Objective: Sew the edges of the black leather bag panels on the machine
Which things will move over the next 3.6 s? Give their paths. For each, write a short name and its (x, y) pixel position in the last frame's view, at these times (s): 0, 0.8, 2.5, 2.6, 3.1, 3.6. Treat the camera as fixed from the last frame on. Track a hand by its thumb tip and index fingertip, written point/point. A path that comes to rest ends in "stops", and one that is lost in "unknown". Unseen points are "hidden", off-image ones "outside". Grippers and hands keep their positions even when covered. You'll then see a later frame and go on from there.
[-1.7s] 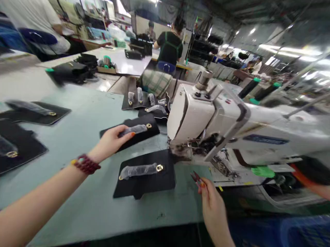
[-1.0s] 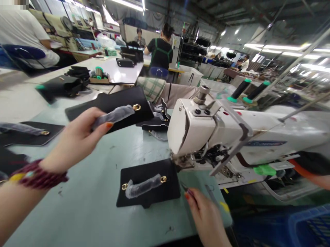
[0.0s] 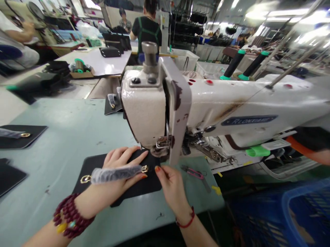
black leather panel with wrapped handle: (120, 178) (120, 176) (114, 171) (114, 171) (117, 165) (128, 164)
left hand: (142, 173)/(145, 158) (143, 166)/(144, 153) (150, 162)/(143, 160) (150, 161)/(143, 159) (152, 155)/(144, 157) (143, 155)/(143, 154)
right hand: (156, 168)/(159, 182) (158, 161)/(161, 174) (155, 168)/(154, 186) (155, 169)/(154, 186) (156, 162)/(157, 177) (156, 158)/(158, 172)

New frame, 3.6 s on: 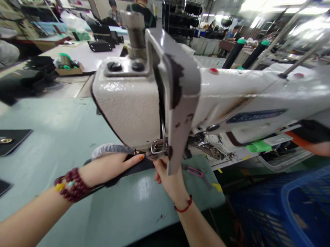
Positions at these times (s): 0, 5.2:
black leather panel with wrapped handle: (124, 167) (152, 203)
left hand: (139, 157)/(139, 155) (143, 153)/(146, 149)
right hand: (154, 158)/(157, 174) (159, 178)/(172, 189)

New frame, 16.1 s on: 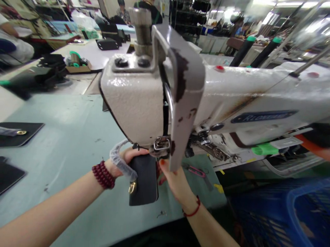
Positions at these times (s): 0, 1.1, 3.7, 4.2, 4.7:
black leather panel with wrapped handle: (143, 172) (147, 170) (145, 168) (148, 167) (151, 167)

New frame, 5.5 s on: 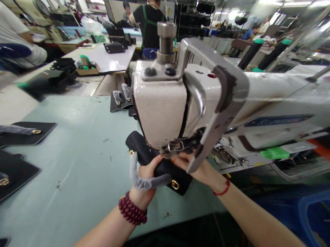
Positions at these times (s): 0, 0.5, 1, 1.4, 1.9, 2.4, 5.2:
black leather panel with wrapped handle: (159, 165) (159, 166) (155, 165) (147, 162) (149, 162) (149, 163) (139, 148)
left hand: (164, 155)/(164, 152) (162, 153)/(165, 147) (156, 146)/(154, 141) (139, 155)/(145, 153) (160, 175)/(157, 183) (159, 177)/(157, 192) (161, 163)/(160, 156)
right hand: (173, 159)/(176, 169) (170, 160)/(168, 169) (165, 163)/(163, 171) (164, 172)/(163, 185) (165, 184)/(164, 192) (169, 177)/(165, 190) (165, 171)/(161, 179)

